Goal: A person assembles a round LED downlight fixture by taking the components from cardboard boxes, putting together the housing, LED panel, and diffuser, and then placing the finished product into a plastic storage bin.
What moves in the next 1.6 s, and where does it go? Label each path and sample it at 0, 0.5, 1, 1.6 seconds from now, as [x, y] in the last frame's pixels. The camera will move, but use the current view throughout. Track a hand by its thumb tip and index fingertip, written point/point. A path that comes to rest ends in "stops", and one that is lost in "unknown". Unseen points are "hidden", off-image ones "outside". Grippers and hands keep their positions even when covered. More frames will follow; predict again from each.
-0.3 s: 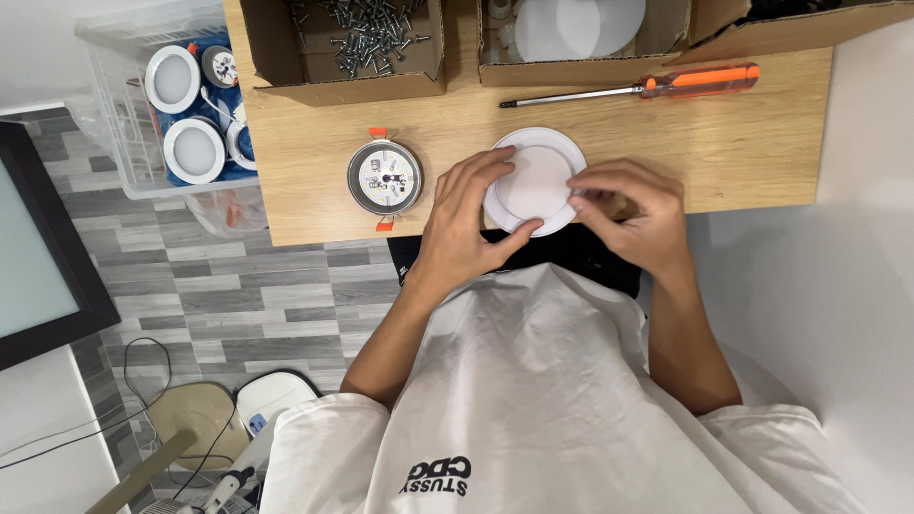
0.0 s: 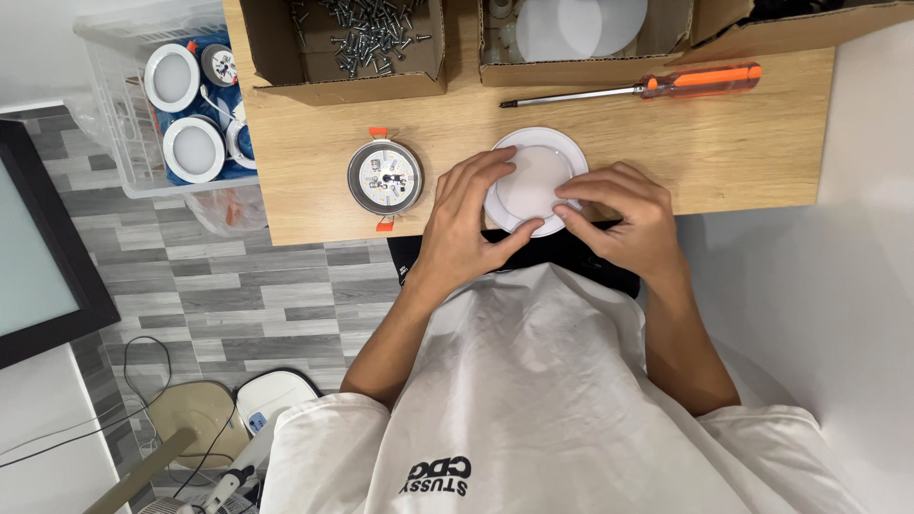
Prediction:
left hand: [544, 226]/[519, 173] [541, 228]/[531, 211] [543, 225]/[531, 209] [555, 223]/[551, 194]

